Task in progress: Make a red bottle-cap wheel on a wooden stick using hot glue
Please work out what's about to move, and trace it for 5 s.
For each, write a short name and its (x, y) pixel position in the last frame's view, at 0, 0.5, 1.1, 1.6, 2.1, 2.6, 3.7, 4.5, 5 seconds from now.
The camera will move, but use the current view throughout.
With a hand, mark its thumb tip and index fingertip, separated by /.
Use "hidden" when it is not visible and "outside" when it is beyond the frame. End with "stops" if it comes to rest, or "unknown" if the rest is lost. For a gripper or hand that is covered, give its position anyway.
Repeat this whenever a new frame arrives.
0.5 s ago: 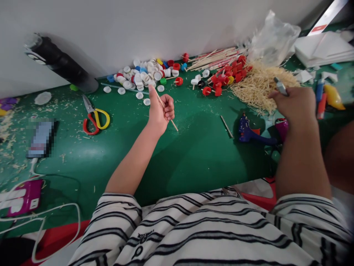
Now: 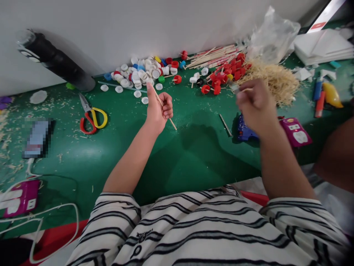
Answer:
thin wooden stick: (164, 109) (166, 111) (168, 112) (166, 114) (166, 119) (169, 112) (167, 113) stops
small dark craft knife: (239, 89) (182, 125) (185, 120) (179, 121) (180, 127) (177, 122) (180, 124) (176, 120) (177, 121)
left hand: (143, 78)/(165, 103) (147, 77)/(168, 107) (152, 79)/(170, 111) (149, 80)/(162, 107) (158, 87)/(167, 110) (164, 83)/(173, 104) (162, 84)/(168, 104) (159, 82)/(168, 103) (159, 83)/(166, 104)
right hand: (237, 95)/(236, 91) (187, 125)/(179, 125) (191, 120)/(184, 121) (185, 122)/(179, 123) (182, 126)/(178, 125) (181, 123)/(179, 125) (183, 126)/(182, 128) (177, 122)/(177, 125) (178, 122)/(178, 125)

